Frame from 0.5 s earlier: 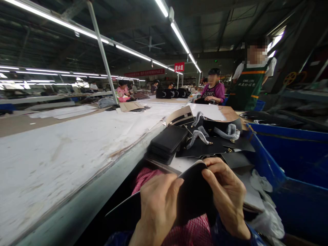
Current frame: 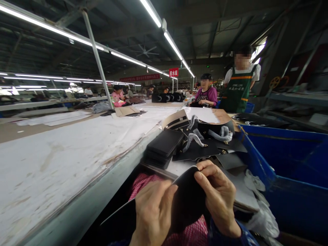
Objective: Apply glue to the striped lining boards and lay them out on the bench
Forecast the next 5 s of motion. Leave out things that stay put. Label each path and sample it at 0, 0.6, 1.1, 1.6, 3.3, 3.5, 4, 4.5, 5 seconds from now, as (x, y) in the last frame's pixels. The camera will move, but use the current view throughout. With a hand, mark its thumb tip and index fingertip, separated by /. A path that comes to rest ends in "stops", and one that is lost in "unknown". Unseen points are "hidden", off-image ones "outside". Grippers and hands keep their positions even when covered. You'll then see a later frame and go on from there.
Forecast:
black bag panel with wrapped handle: (184, 202) (182, 203) (182, 204) (133, 204) (149, 185) (146, 181) (151, 180) (155, 183) (161, 186)
left hand: (170, 186)/(176, 189) (172, 189)/(175, 188) (175, 178)/(177, 189) (130, 145)/(159, 155) (133, 187)/(134, 178) (135, 179)/(133, 178) (141, 179)/(144, 178) (145, 183)/(143, 181) (151, 190)/(153, 188)
right hand: (195, 171)/(199, 179) (187, 172)/(194, 179) (199, 167)/(202, 186) (165, 179)/(166, 172) (169, 163)/(171, 169) (166, 165)/(167, 169) (154, 176)/(168, 164) (169, 160)/(173, 171) (166, 159)/(173, 161)

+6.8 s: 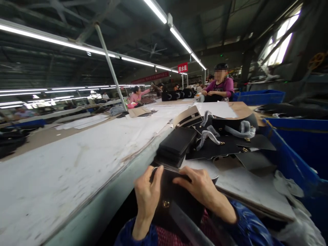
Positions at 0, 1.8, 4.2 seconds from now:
cream striped lining board with black face and handle: (187, 118) (187, 118) (165, 118)
left hand: (159, 166)/(157, 182) (134, 179)/(139, 180) (147, 185)/(151, 188)

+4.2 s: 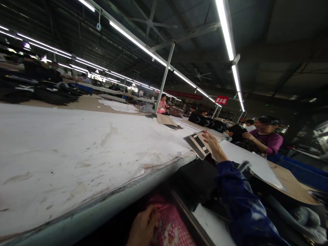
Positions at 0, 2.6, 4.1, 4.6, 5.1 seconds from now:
cream striped lining board with black face and handle: (200, 144) hidden hidden outside outside
plain black leather sheet: hidden (227, 216) outside outside outside
right hand: (203, 132)/(202, 130) outside outside outside outside

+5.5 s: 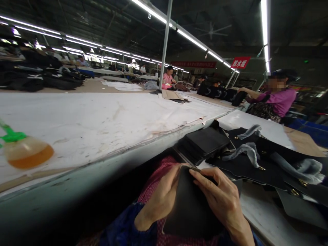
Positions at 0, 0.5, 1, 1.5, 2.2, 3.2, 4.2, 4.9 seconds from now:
cream striped lining board with black face and handle: (183, 166) (185, 167) (187, 169) (187, 169) hidden (252, 185) (254, 188) (258, 190)
plain black leather sheet: (190, 208) (189, 208) (189, 210) (191, 211) (189, 215) (203, 214) (201, 212) (216, 216)
left hand: (184, 176)/(190, 165) (184, 178)/(191, 164) (183, 179)/(193, 165) (184, 179)/(192, 164) (186, 180)/(190, 177) (178, 185)/(183, 183) (175, 170)/(178, 174) (195, 176)/(204, 168)
right hand: (199, 177)/(190, 171) (200, 178)/(190, 173) (201, 180)/(190, 173) (201, 181)/(190, 172) (197, 185)/(184, 175) (217, 184)/(214, 178) (216, 180)/(211, 183) (221, 184)/(212, 185)

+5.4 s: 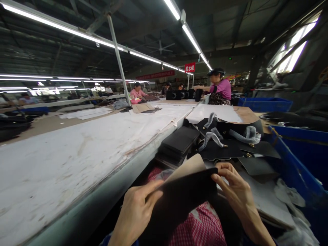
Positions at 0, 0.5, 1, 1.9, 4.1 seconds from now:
cream striped lining board with black face and handle: (189, 167) (188, 173) (187, 165) hidden (151, 202)
plain black leather sheet: (179, 202) (189, 202) (188, 194) (192, 198) hidden
left hand: (160, 188)/(164, 181) (165, 196)/(173, 182) (162, 182)/(167, 179) (177, 176)/(181, 175) (126, 149)/(162, 150)
right hand: (213, 173)/(215, 178) (213, 166)/(219, 174) (213, 160)/(220, 167) (202, 168)/(208, 178) (179, 177)/(182, 183)

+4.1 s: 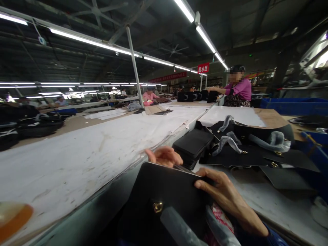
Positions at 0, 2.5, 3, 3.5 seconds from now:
cream striped lining board with black face and handle: (167, 202) (231, 195) outside hidden
black bag panel with wrapped handle: (250, 156) (250, 156) (250, 156) (237, 152)
left hand: (143, 149)/(176, 152) (155, 170)/(154, 186) (152, 173)/(151, 187) (168, 179)/(165, 194)
right hand: (193, 181)/(196, 187) (262, 181)/(259, 185) (305, 160)/(311, 158) (246, 136)/(249, 136)

